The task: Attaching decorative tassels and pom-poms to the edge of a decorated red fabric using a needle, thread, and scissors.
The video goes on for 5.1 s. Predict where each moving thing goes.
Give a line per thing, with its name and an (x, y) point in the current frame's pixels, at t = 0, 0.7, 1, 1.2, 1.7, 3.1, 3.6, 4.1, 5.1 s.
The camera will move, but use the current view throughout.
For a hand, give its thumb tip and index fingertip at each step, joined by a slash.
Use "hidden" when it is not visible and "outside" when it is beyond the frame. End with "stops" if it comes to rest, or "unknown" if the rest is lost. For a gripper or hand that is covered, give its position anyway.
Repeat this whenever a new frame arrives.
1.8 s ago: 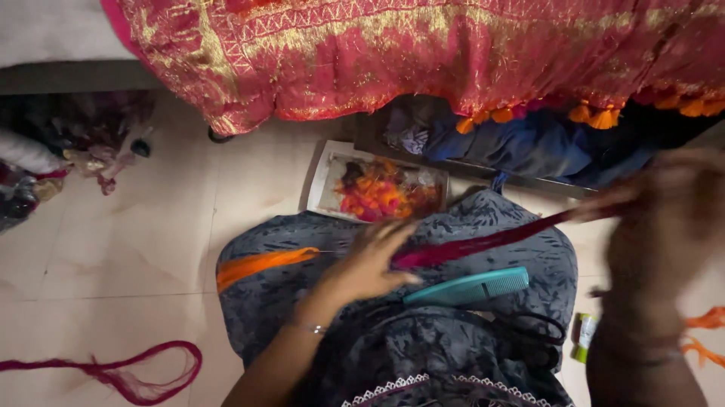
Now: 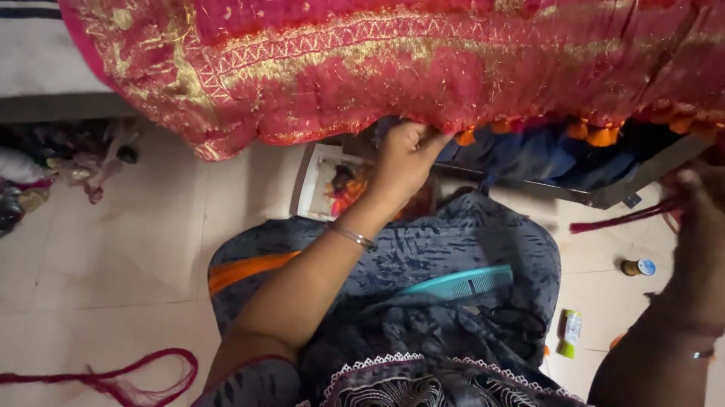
red and gold fabric: (391, 66) (399, 78) (391, 81) (390, 81) (409, 68) (392, 70) (401, 69) (403, 79) (415, 55)
magenta thread bundle with needle: (629, 216) (443, 201) (459, 204) (462, 204) (460, 209) (580, 91) (584, 166) (585, 202) (434, 225)
left hand: (450, 135)/(456, 129) (428, 137)/(421, 119) (433, 154)/(417, 119) (437, 154)/(419, 117) (459, 150)/(465, 153) (463, 130)/(482, 136) (464, 148)/(462, 164) (442, 165)/(455, 149) (438, 158)/(439, 152)
right hand: (684, 187)/(684, 189) (444, 156)/(439, 155) (454, 164)/(453, 153) (460, 166)/(454, 151) (476, 172)/(484, 164) (712, 92)/(715, 89) unknown

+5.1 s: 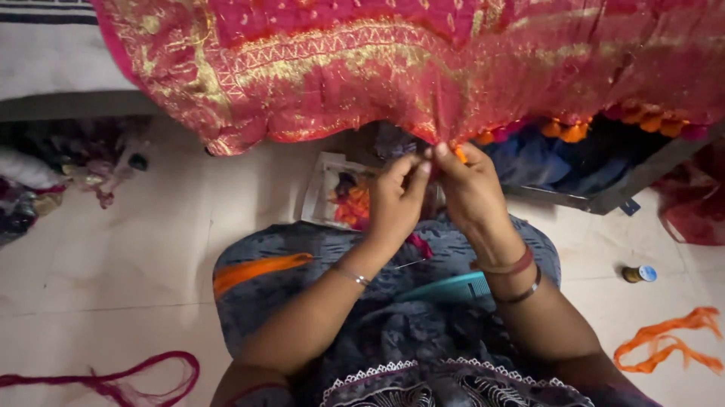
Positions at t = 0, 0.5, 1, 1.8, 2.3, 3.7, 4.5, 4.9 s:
red and gold fabric: (402, 68) (398, 73) (391, 72) (391, 84) (400, 87) (401, 81) (396, 87) (401, 67)
magenta thread bundle with needle: (425, 226) (437, 213) (442, 195) (429, 197) (435, 195) (434, 180) (426, 195) (432, 198)
teal comb: (455, 288) (455, 288) (455, 288) (466, 234) (534, 158) (514, 187) (506, 177) (444, 284)
left hand: (427, 162)/(429, 157) (448, 166)/(448, 171) (445, 149)/(444, 153) (443, 149)/(447, 161) (440, 145)/(446, 158) (440, 150)/(446, 164) (434, 155)/(427, 169) (435, 165)/(443, 176)
right hand: (444, 146)/(434, 150) (461, 137)/(438, 140) (447, 189)/(461, 174) (474, 251)/(454, 232) (494, 170)/(476, 150) (495, 197)/(466, 186) (484, 185)/(458, 172) (462, 285)/(440, 258)

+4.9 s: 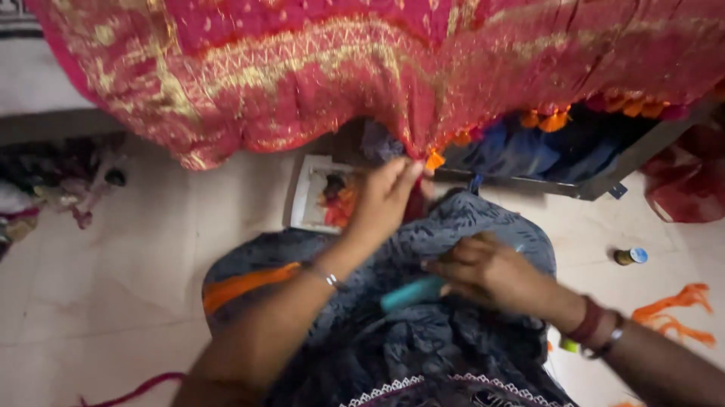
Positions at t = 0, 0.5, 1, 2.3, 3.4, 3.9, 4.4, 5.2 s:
red and gold fabric: (374, 66) (380, 66) (371, 72) (376, 70) (363, 74) (363, 84) (425, 59) (376, 57)
magenta thread bundle with needle: (417, 200) (410, 221) (427, 206) (423, 206) (408, 208) hidden hidden (418, 171)
left hand: (417, 166)/(427, 177) (422, 187)/(420, 164) (430, 183)/(434, 182) (426, 170)/(432, 173) (430, 157)/(433, 158) (444, 159)/(444, 163) (433, 161)/(437, 171) (408, 155)/(413, 154)
right hand: (454, 287)/(429, 262) (431, 161)/(424, 164) (435, 165)/(425, 151) (436, 174)/(429, 166) (471, 156)/(468, 164) unknown

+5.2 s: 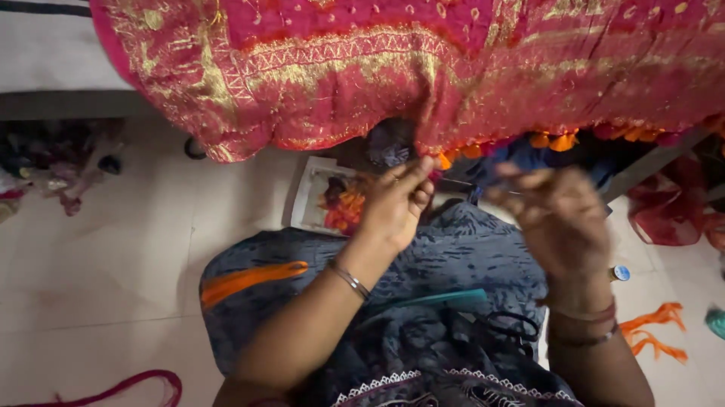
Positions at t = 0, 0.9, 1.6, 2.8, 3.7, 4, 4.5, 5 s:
red and gold fabric: (402, 70) (382, 102) (390, 90) (376, 92) (383, 99) (381, 87) (395, 86) (391, 97)
magenta thread bundle with needle: (433, 181) (438, 190) (411, 221) (410, 213) (412, 210) (413, 209) (428, 189) (423, 208)
left hand: (424, 165)/(429, 164) (429, 171)/(438, 175) (439, 186)/(441, 191) (421, 179)/(422, 177) (415, 183)/(413, 178) (421, 179)/(421, 173) (427, 189)/(417, 181) (423, 182)/(416, 178)
right hand: (561, 201)/(548, 204) (456, 233)/(444, 192) (477, 196)/(467, 182) (426, 168)/(420, 150) (423, 161)/(408, 149) (435, 170)/(435, 158) (442, 171)/(443, 179) (440, 175)/(439, 180)

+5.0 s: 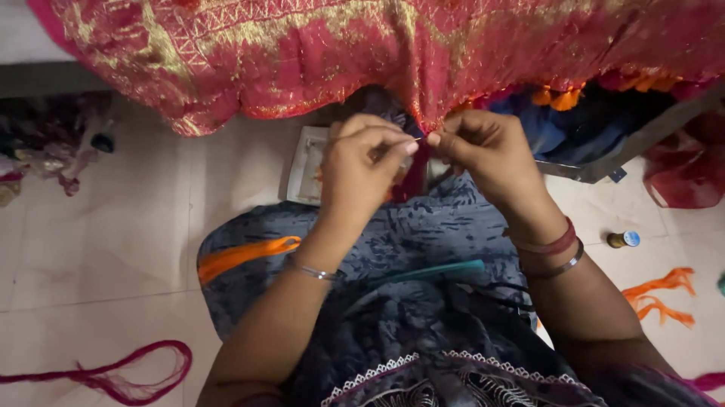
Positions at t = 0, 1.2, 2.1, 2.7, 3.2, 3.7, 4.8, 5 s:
red and gold fabric: (374, 47) (373, 37) (369, 51) (365, 49) (375, 41) (369, 50) (359, 61) (358, 61)
thin gold thread: (418, 139) hidden hidden (413, 164) (425, 130) (426, 136) (441, 144) (444, 146)
left hand: (413, 146)/(406, 141) (420, 150)/(420, 143) (411, 164)/(414, 157) (407, 153)/(420, 124) (407, 129)/(402, 131) (409, 126)/(404, 129) (425, 141)/(417, 127) (432, 139)/(426, 135)
right hand: (433, 137)/(433, 143) (446, 144)/(435, 125) (446, 127)/(446, 127) (437, 145)/(435, 141) (457, 140)/(441, 128) (458, 150)/(440, 135) (443, 133)/(435, 117) (460, 133)/(463, 127)

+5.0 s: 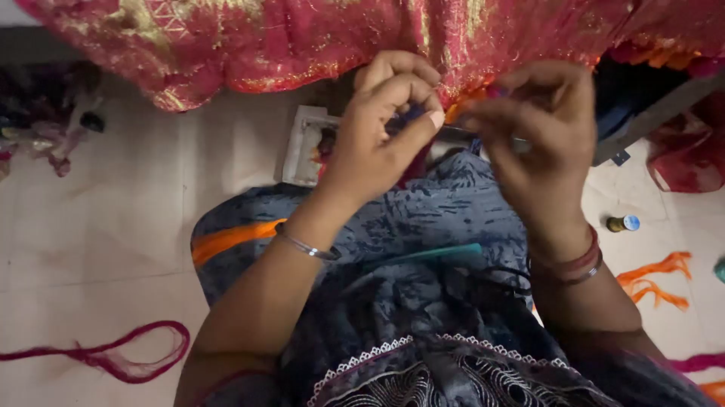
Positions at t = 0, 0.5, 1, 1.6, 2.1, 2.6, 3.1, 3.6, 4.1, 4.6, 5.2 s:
red and gold fabric: (362, 32) (390, 32) (379, 31) (353, 21) (345, 17) (334, 26) (338, 17) (353, 23) (352, 19) outside outside
magenta thread bundle with needle: (418, 162) (418, 162) (418, 162) (420, 116) (396, 153) (389, 155) (385, 152) (395, 129) (402, 140) (402, 161) (370, 231)
black-handled scissors: (493, 278) (493, 278) (493, 278) (503, 287) (507, 291) (519, 232) (506, 184) (563, 143) (504, 117) (498, 132) (492, 271)
thin gold thread: (452, 125) (467, 124) (450, 123) (425, 113) (410, 122) (392, 109) (399, 93) hidden hidden hidden hidden
left hand: (440, 119)/(433, 114) (445, 125)/(437, 120) (425, 105)/(420, 106) (421, 136)/(418, 134) (413, 87)/(405, 89) (394, 103)/(388, 107) (385, 93)/(382, 97) (412, 89)/(420, 90) (409, 111)/(413, 119) (413, 116)/(421, 119) (361, 285)/(369, 294)
right hand: (469, 112)/(473, 105) (497, 120)/(508, 102) (483, 118)/(496, 123) (442, 208)/(444, 203) (537, 334)/(524, 290) (531, 293)/(536, 280) (512, 234)/(526, 226) (569, 204)/(590, 172) (516, 171)/(536, 119) (519, 176)/(529, 150) (516, 263)/(498, 253)

